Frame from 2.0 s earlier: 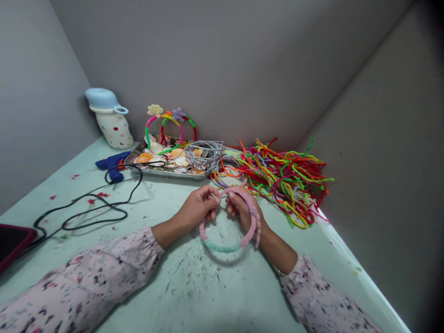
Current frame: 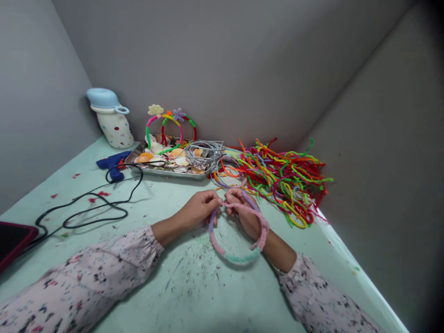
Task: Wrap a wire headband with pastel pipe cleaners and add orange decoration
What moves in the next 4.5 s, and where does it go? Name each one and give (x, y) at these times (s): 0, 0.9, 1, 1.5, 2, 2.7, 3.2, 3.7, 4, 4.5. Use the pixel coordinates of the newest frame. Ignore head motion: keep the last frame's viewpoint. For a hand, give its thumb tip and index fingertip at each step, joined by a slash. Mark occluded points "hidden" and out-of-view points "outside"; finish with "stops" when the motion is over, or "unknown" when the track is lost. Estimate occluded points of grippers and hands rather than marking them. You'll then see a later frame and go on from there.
pink pipe cleaner: (255, 213) (253, 224) (255, 226) (261, 229) (259, 232) (234, 249) (232, 250) (228, 249) (225, 251) (222, 252)

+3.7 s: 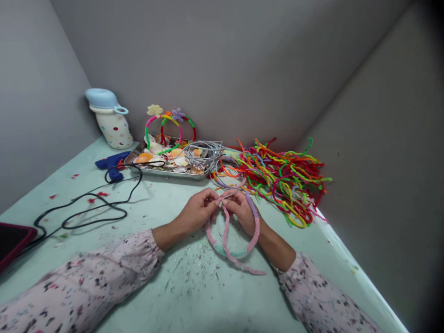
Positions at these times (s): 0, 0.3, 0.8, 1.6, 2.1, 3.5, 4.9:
pastel-wrapped wire headband: (234, 254) (232, 256) (231, 255) (231, 257) (230, 256) (225, 259) (226, 258)
pink pipe cleaner: (227, 250) (225, 252) (222, 253) (220, 252) (219, 252) (214, 259) (215, 268)

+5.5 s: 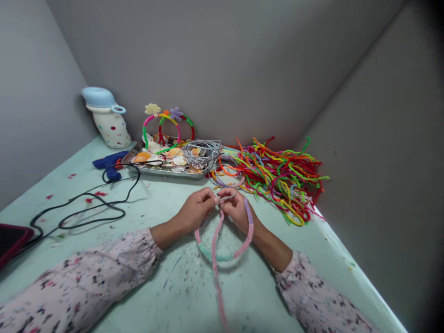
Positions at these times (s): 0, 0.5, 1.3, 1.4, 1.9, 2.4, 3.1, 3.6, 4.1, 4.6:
pastel-wrapped wire headband: (225, 258) (226, 257) (218, 236) (217, 232) (213, 233) (216, 243) (205, 227) (199, 218) (181, 192) (179, 186)
pink pipe cleaner: (215, 265) (216, 264) (212, 250) (205, 250) (245, 190) (249, 207) (252, 211) (252, 215) stops
left hand: (220, 199)/(214, 204) (222, 198)/(217, 205) (216, 190)/(213, 198) (215, 188)/(212, 197) (215, 188)/(213, 195) (216, 191)/(213, 199) (220, 196)/(214, 203) (221, 200)/(216, 207) (222, 204)/(218, 213) (220, 212)/(220, 219)
right hand: (221, 205)/(219, 196) (220, 206)/(218, 196) (220, 206)/(216, 202) (217, 206)/(218, 201) (234, 183)/(225, 189) (219, 195)/(217, 195) (221, 199)/(218, 200) (221, 201)/(219, 203) (222, 207)/(220, 207) (221, 212)/(219, 211)

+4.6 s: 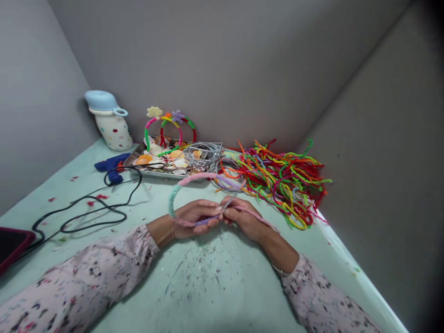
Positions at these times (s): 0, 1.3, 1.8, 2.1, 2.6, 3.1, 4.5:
pastel-wrapped wire headband: (180, 185) (179, 184) (183, 201) (220, 264) (216, 258) (220, 260) (219, 256)
pink pipe cleaner: (253, 214) (254, 212) (245, 198) (244, 195) (243, 193) (242, 192) (238, 167)
left hand: (222, 211)/(222, 219) (223, 210)/(222, 218) (223, 201)/(219, 209) (223, 202)/(221, 208) (219, 198)/(220, 202) (219, 200)/(221, 200) (219, 205)/(219, 204)
right hand: (223, 211)/(220, 211) (223, 212)/(223, 207) (224, 202)/(224, 206) (226, 201)/(224, 202) (226, 200)/(222, 196) stops

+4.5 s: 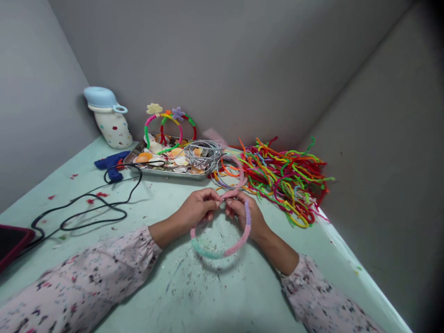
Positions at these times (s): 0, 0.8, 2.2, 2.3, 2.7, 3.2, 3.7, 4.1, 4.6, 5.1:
pastel-wrapped wire headband: (221, 255) (222, 252) (225, 259) (225, 259) (226, 260) (230, 262) (227, 247) (226, 248) (227, 253) (231, 259)
pink pipe cleaner: (240, 166) (235, 159) (236, 161) (233, 158) (244, 166) (252, 183) (258, 237) (233, 257) stops
left hand: (221, 204)/(221, 203) (222, 203)/(221, 201) (221, 195)/(219, 203) (223, 196)/(219, 204) (225, 199)/(220, 205) (226, 200)/(221, 207) (227, 200)/(223, 209) (224, 200)/(220, 210) (224, 199)/(219, 206) (224, 202)/(221, 203)

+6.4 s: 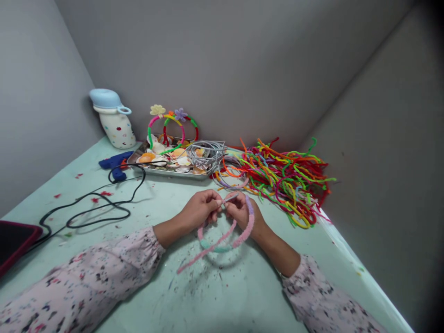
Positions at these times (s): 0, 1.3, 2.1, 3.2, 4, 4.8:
pastel-wrapped wire headband: (225, 248) (220, 242) (219, 241) (219, 272) (219, 268) (228, 258)
pink pipe cleaner: (214, 246) (220, 234) (237, 238) (235, 234) (238, 225) (231, 199)
right hand: (226, 204)/(225, 203) (228, 202)/(228, 198) (225, 204)/(223, 205) (229, 202)/(230, 197) (241, 190)/(234, 187) (233, 199)/(232, 196)

